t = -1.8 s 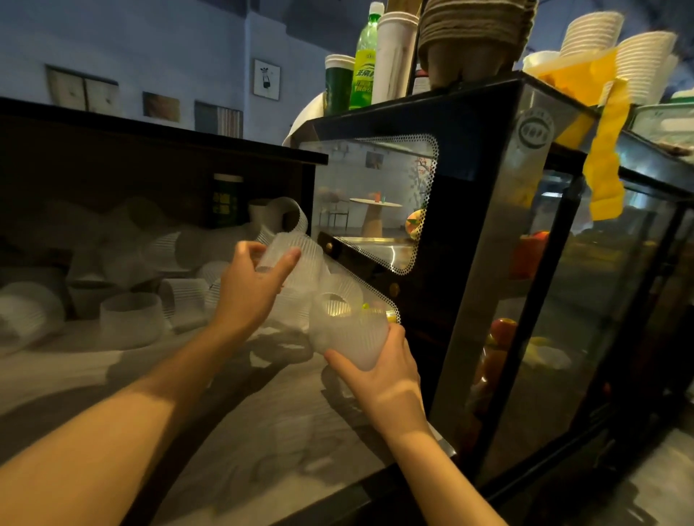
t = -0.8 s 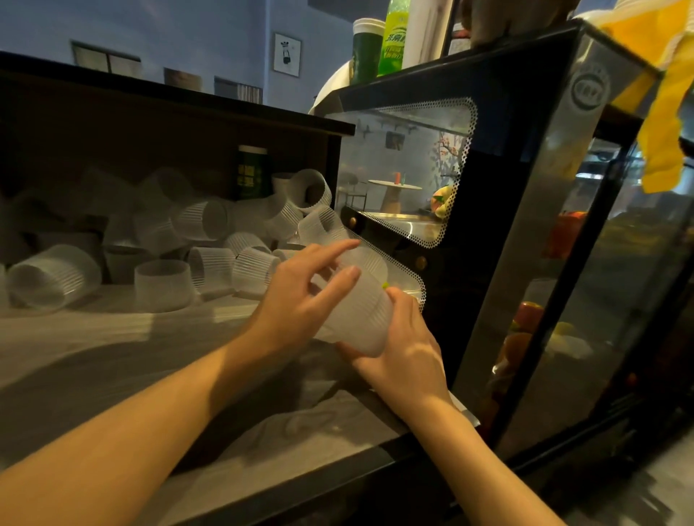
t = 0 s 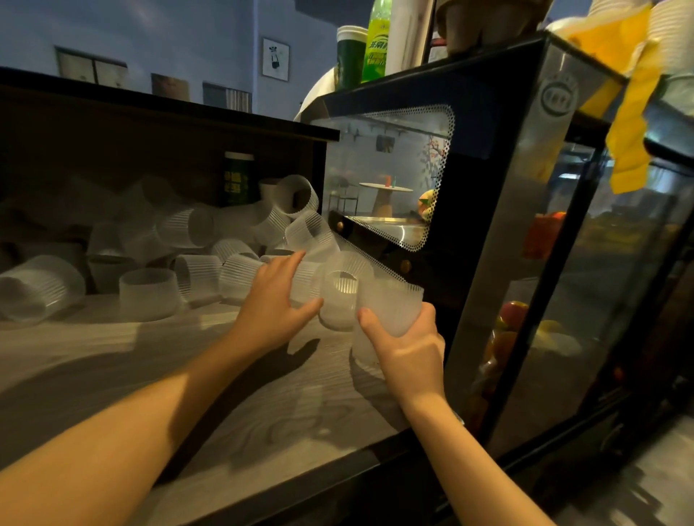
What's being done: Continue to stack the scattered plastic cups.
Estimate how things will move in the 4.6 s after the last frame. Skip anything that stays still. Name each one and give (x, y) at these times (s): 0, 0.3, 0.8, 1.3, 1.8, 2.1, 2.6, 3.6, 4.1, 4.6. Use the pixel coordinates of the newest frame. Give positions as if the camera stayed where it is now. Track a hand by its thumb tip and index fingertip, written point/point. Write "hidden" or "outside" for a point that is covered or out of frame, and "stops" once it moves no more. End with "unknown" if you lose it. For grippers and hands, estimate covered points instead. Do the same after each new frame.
stack of translucent ribbed plastic cups: (387, 314) (388, 318) (383, 318) (343, 316) (344, 323) (364, 310) (394, 324) (398, 324) (319, 300) (305, 298)
translucent ribbed plastic cup: (305, 282) (312, 282) (295, 250) (256, 260) (330, 282) hidden hidden hidden hidden hidden
translucent ribbed plastic cup: hidden hidden hidden hidden hidden (300, 282) (300, 282) (265, 298) (248, 261) (283, 278)
left hand: (326, 296)/(304, 245) (355, 294)/(327, 243) (300, 242)/(284, 225) (250, 242)/(241, 222) (333, 293)/(309, 249) (340, 305)/(337, 262) (330, 312)/(312, 294) (268, 278)/(266, 280) (240, 242)/(244, 239) (297, 280)/(274, 246)
right hand: (364, 311)/(401, 301) (366, 310)/(399, 307) (359, 316)/(397, 310) (317, 344)/(362, 290) (315, 343)/(362, 290) (329, 332)/(371, 294) (370, 327)/(404, 311) (365, 340)/(409, 303) (309, 334)/(333, 276) (291, 336)/(324, 275)

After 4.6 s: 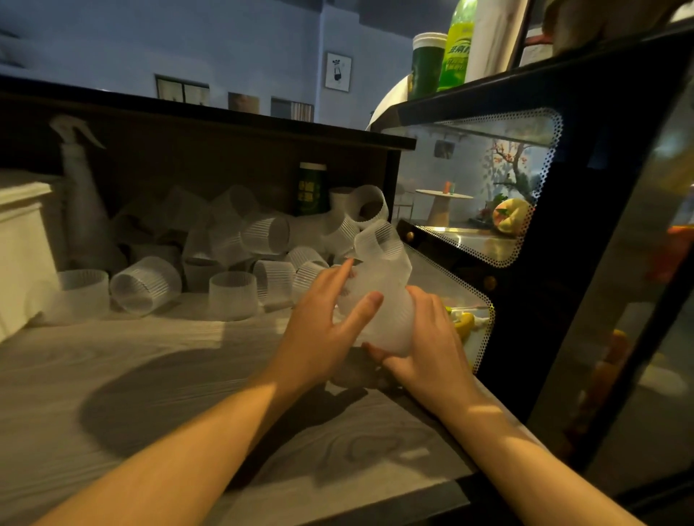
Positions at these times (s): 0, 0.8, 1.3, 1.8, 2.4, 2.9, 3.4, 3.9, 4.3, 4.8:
stack of translucent ribbed plastic cups: (383, 311) (434, 306) (439, 300) (424, 301) (394, 313) (409, 302) (437, 301) (426, 300) (398, 310) (400, 307)
translucent ribbed plastic cup: (365, 205) (365, 205) (368, 203) (360, 232) (371, 281) hidden hidden hidden hidden hidden
translucent ribbed plastic cup: hidden hidden hidden hidden (357, 232) (357, 232) (357, 232) (359, 231) (379, 275) hidden
left hand: (381, 293)/(354, 256) (371, 232)/(350, 212) (384, 207)/(347, 185) (351, 212)/(344, 201) (372, 261)/(369, 242) (397, 265)/(399, 250) (383, 260)/(376, 211) (370, 233)/(328, 197) (394, 279)/(372, 240) (394, 300)/(381, 256)
right hand: (365, 349)/(400, 288) (407, 305)/(449, 294) (409, 302)/(449, 291) (394, 312)/(441, 293) (380, 347)/(413, 288) (383, 329)/(430, 287) (408, 306)/(455, 299) (396, 313)/(446, 290) (376, 336)/(419, 286) (370, 335)/(412, 286)

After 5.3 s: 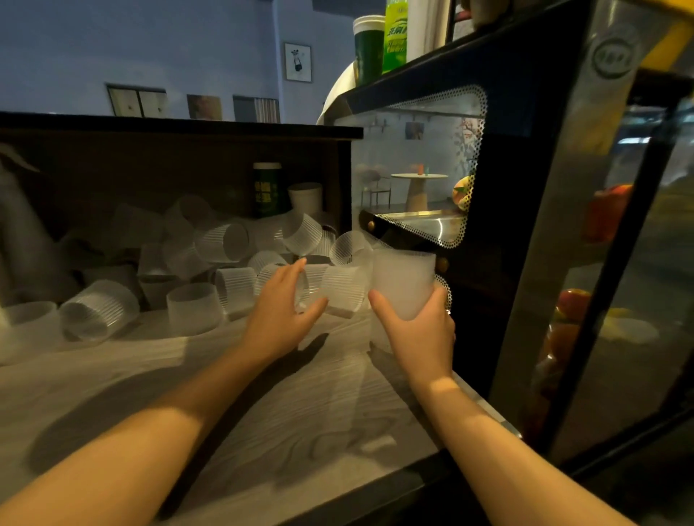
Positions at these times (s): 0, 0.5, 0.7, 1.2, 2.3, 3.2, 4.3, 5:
stack of translucent ribbed plastic cups: (402, 291) (403, 291) (404, 290) (402, 290) (343, 308) (341, 303) (335, 306) (332, 316)
translucent ribbed plastic cup: (309, 285) (309, 285) (309, 285) (318, 283) (301, 306) hidden hidden hidden
translucent ribbed plastic cup: (271, 282) (271, 282) (271, 282) (271, 282) hidden (237, 296) (224, 298) (296, 316)
left hand: (326, 295)/(306, 255) (339, 303)/(329, 266) (347, 306)/(326, 251) (330, 293)/(311, 262) (291, 266)/(307, 268) (277, 292)/(255, 269) (235, 257)/(241, 254) (322, 325)/(309, 258)
right hand: (373, 293)/(418, 280) (375, 290)/(419, 282) (373, 291)/(419, 282) (371, 291)/(417, 283) (338, 348)/(360, 289) (332, 339)/(364, 282) (331, 347)/(358, 283) (318, 360)/(349, 287)

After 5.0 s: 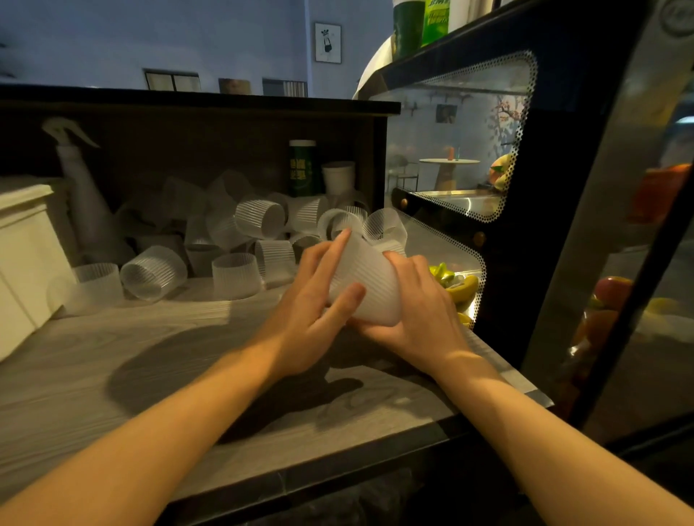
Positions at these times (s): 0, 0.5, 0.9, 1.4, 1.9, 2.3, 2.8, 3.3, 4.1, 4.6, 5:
stack of translucent ribbed plastic cups: (369, 281) (443, 262) (443, 259) (409, 258) (396, 263) (397, 263) (391, 264) (402, 257) (427, 253) (413, 255) (390, 261)
translucent ribbed plastic cup: (386, 262) (386, 262) (382, 258) (347, 209) (375, 209) (373, 219) (363, 221) hidden hidden hidden hidden
translucent ribbed plastic cup: (339, 226) (339, 226) (339, 226) (339, 226) (339, 226) (339, 226) (339, 226) (339, 226) (350, 225) (337, 233) (339, 201)
left hand: (362, 284)/(349, 224) (369, 254)/(351, 224) (397, 265)/(368, 238) (332, 199)/(334, 205) (382, 212)/(365, 190) (379, 225)/(367, 186) (363, 222)/(363, 185) (374, 206)/(395, 204) (357, 241)/(343, 214) (335, 227)/(316, 212) (335, 201)/(322, 176)
right hand: (352, 323)/(384, 256) (414, 262)/(460, 255) (417, 258)/(459, 252) (384, 279)/(431, 248) (372, 291)/(419, 249) (372, 290)/(420, 249) (366, 294)/(413, 249) (377, 285)/(426, 247) (397, 265)/(443, 252) (387, 273)/(435, 253) (368, 291)/(417, 245)

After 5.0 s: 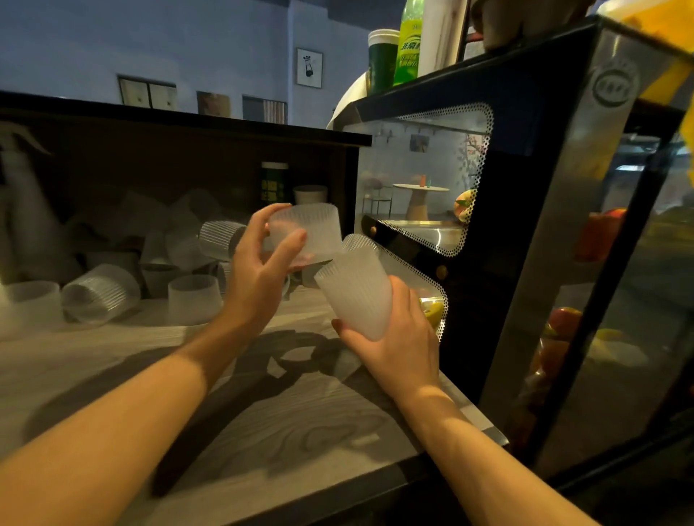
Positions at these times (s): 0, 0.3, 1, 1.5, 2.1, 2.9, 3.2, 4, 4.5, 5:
stack of translucent ribbed plastic cups: (357, 293) (365, 286) (403, 291) (405, 293) (376, 288) (363, 290) (376, 285) (365, 287) (323, 308) (312, 326)
translucent ribbed plastic cup: (306, 233) (353, 252) hidden hidden hidden hidden hidden hidden hidden hidden
translucent ribbed plastic cup: (359, 247) (359, 247) (359, 247) (345, 252) (322, 228) (354, 262) hidden hidden hidden hidden
translucent ribbed plastic cup: (222, 240) (222, 240) (222, 240) (222, 240) (222, 240) (222, 240) (222, 240) (245, 272) (230, 274) hidden
left hand: (302, 233)/(290, 205) (343, 262)/(346, 237) (349, 239)/(330, 227) (355, 247)/(330, 225) (325, 234)/(306, 188) (345, 273)/(354, 234) (293, 260)/(273, 230) (264, 282)/(240, 253) (208, 243)/(232, 251) (288, 302)/(285, 251)
right hand: (333, 323)/(384, 277) (334, 317)/(388, 274) (387, 286)/(418, 278) (385, 285)/(416, 280) (347, 308)/(398, 279) (334, 320)/(385, 276) (349, 308)/(400, 275) (339, 313)/(390, 274) (315, 348)/(349, 283) (310, 363)/(334, 294)

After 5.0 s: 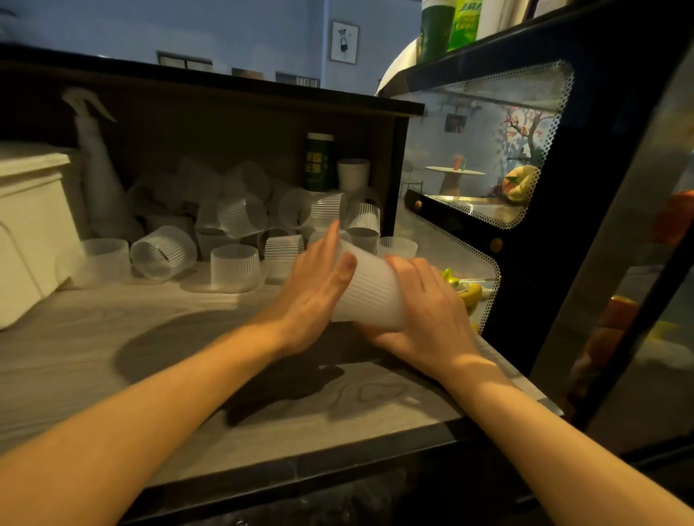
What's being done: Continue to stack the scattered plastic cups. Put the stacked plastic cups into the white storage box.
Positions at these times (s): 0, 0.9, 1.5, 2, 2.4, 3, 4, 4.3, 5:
stack of translucent ribbed plastic cups: (367, 287) (404, 259) (354, 262) (324, 222) (96, 77) outside outside outside outside
translucent ribbed plastic cup: (282, 258) (294, 245) (310, 210) (313, 199) hidden hidden hidden hidden hidden
left hand: (355, 257)/(342, 214) (310, 253)/(284, 217) (301, 200)/(285, 170) (279, 180)/(282, 155) outside/(50, 5) outside outside outside (122, 248)/(99, 212)
right hand: (361, 325)/(386, 260) (384, 278)/(423, 246) (340, 292)/(371, 244) (305, 256)/(342, 208) (96, 116)/(145, 56) outside outside/(14, 174) outside/(5, 152) (164, 216)/(185, 225)

